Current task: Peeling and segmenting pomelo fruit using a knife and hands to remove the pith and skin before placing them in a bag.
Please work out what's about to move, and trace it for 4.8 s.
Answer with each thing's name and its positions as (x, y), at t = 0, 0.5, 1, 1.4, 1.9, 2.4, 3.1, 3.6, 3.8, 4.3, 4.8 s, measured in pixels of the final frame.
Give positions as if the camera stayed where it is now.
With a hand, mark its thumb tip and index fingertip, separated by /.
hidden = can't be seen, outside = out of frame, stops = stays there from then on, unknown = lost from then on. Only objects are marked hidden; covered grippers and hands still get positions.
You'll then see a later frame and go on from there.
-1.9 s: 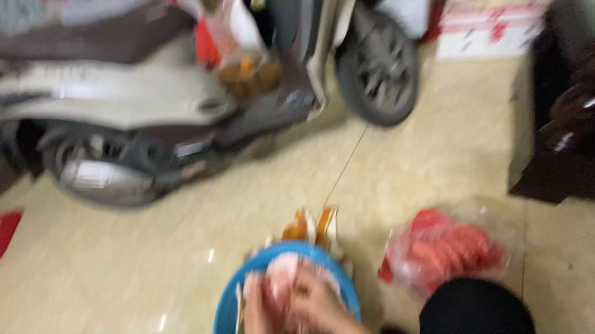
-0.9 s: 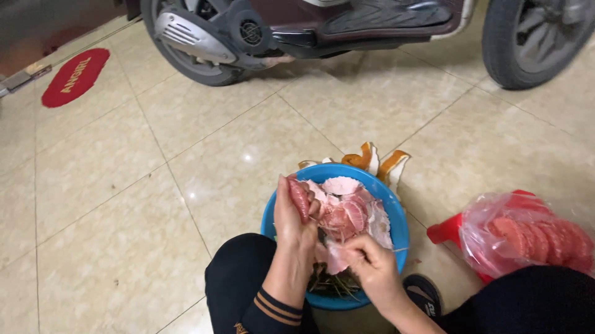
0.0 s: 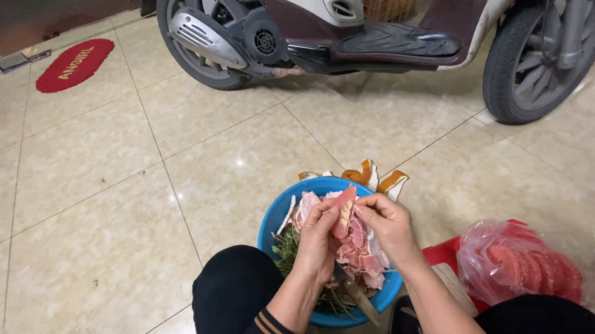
peeled pink pomelo segment: (343, 212) (342, 210) (338, 216) (338, 213) (314, 212) (317, 215) (325, 220) (318, 226) (327, 228) (308, 218) (323, 219)
left hand: (334, 209)/(336, 202) (345, 212)/(344, 202) (347, 221)/(334, 199) (344, 216)/(342, 198) (307, 205)/(317, 189) (305, 207)/(308, 191) (319, 201)/(326, 202) (301, 201)/(322, 198) (315, 202)/(331, 203) (287, 198)/(309, 190) (315, 209)/(326, 193)
right hand: (360, 211)/(354, 207) (360, 217)/(357, 214) (354, 211)/(349, 201) (349, 214)/(345, 211) (343, 228)/(340, 225) (332, 237)/(330, 234) (350, 219)/(353, 221) (353, 269)/(359, 261) (352, 216)/(346, 215) (341, 238)/(348, 241) (329, 221)/(329, 216)

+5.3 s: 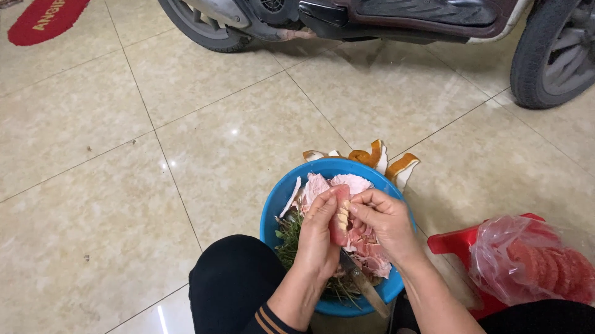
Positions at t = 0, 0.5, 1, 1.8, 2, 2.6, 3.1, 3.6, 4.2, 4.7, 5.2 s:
peeled pink pomelo segment: (339, 215) (345, 210) (335, 215) (332, 210) (332, 210) (333, 206) (334, 205) (334, 206) (334, 203) (329, 206) (326, 202)
left hand: (333, 199)/(341, 189) (341, 204)/(343, 191) (328, 199)/(336, 190) (323, 193)/(326, 184) (321, 192)/(325, 184) (326, 189)/(328, 179) (326, 189)/(329, 177) (324, 189)/(327, 179) (326, 188)/(329, 178) (319, 190)/(324, 180) (316, 187)/(322, 177)
right hand: (354, 209)/(351, 207) (356, 208)/(353, 206) (348, 213)/(348, 210) (340, 215)/(343, 210) (342, 215)/(343, 210) (343, 222)/(343, 210) (342, 227)/(345, 212) (341, 228)/(345, 212) (341, 227)/(345, 213) (346, 221)/(348, 209) (347, 222)/(347, 218)

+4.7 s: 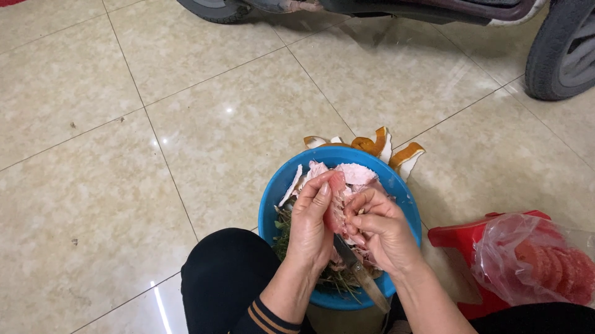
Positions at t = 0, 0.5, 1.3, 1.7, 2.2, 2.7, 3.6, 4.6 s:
peeled pink pomelo segment: (335, 202) (332, 198) (320, 196) (319, 196) (308, 188) (307, 189) (327, 204) (322, 198)
wooden-handled knife: (360, 272) (360, 272) (353, 253) (354, 252) (355, 249) (352, 250) (410, 226) (350, 244)
left hand: (325, 186)/(330, 174) (321, 183)/(328, 171) (303, 176)/(322, 163) (298, 174)/(312, 164) (280, 173)/(299, 170) (275, 175)/(294, 169) (311, 175)/(317, 174) (299, 187)/(306, 174)
right hand: (352, 220)/(355, 206) (353, 220)/(353, 215) (358, 271)/(360, 235) (371, 265)/(365, 232) (354, 267)/(353, 226) (347, 267)/(346, 225) (386, 204)/(376, 167) (337, 261)/(341, 210)

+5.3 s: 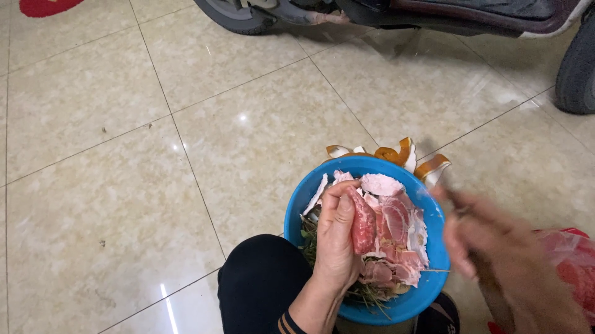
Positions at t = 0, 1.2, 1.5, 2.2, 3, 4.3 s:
peeled pink pomelo segment: (363, 222) (368, 220) (372, 231) (361, 217) (452, 242) outside
wooden-handled knife: (465, 237) (399, 248) (407, 247) (375, 259) (557, 305) (557, 305)
left hand: (346, 198)/(358, 184) (355, 210)/(362, 189) (359, 207)/(368, 192) (346, 197)/(354, 179) (436, 237)/(429, 217) (387, 207)/(381, 191)
right hand: (460, 226)/(435, 189) (382, 270)/(378, 223) (404, 265)/(387, 221) (373, 269)/(373, 251) (443, 257)/(436, 233) (532, 287)/(528, 268)

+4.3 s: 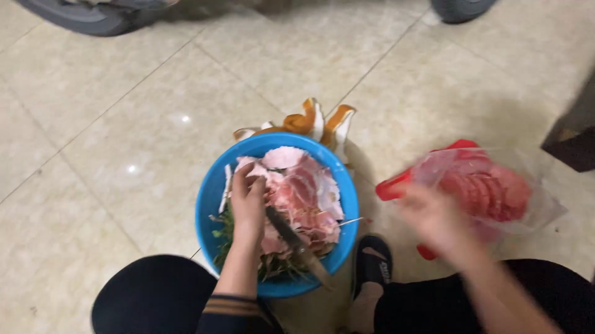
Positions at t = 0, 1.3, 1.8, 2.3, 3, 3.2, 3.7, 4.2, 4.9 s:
wooden-handled knife: (297, 245) (304, 272) (238, 317) (226, 279) (190, 266) (234, 236) (236, 261) (206, 248) (240, 180)
pomelo segment with white pith: hidden (248, 192) (214, 207) (210, 203) (223, 207) (228, 215) (217, 211) (220, 214) (219, 219)
left hand: (263, 182)/(258, 166) (236, 173)/(250, 181) (196, 194)/(211, 193) (191, 193)/(208, 187) (204, 195)/(222, 189) (214, 196)/(224, 194) (201, 195)/(214, 183) (192, 195)/(215, 184) (207, 198)/(218, 188)
right hand: (403, 211)/(400, 195) (327, 261)/(315, 224) (281, 286)/(279, 237) (278, 271)/(274, 224) (250, 257)/(235, 219) (277, 215)/(264, 190) (272, 264)/(266, 211) (246, 252)/(233, 207) (264, 176)/(257, 153)

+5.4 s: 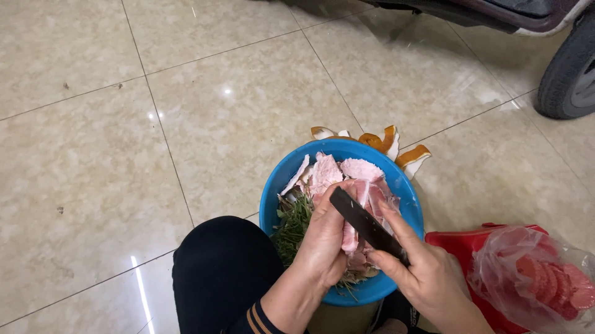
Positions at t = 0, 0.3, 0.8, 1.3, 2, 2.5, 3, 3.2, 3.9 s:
wooden-handled knife: (384, 242) (374, 227) (414, 198) (389, 275) (361, 285) stops
left hand: (349, 190)/(361, 186) (347, 192)/(360, 188) (360, 196)/(372, 188) (358, 196)/(378, 203) (350, 193)/(362, 193) (350, 192)/(362, 194) (352, 194)/(363, 194) (349, 192)/(362, 192) (348, 198)/(359, 194)
right hand: (375, 261)/(385, 208) (366, 246)/(367, 198) (413, 197)/(397, 169) (360, 225)/(353, 226) (372, 228)/(368, 218) (373, 226)/(369, 219) (378, 219)/(374, 214) (374, 226)/(370, 223) (369, 240)/(367, 237)

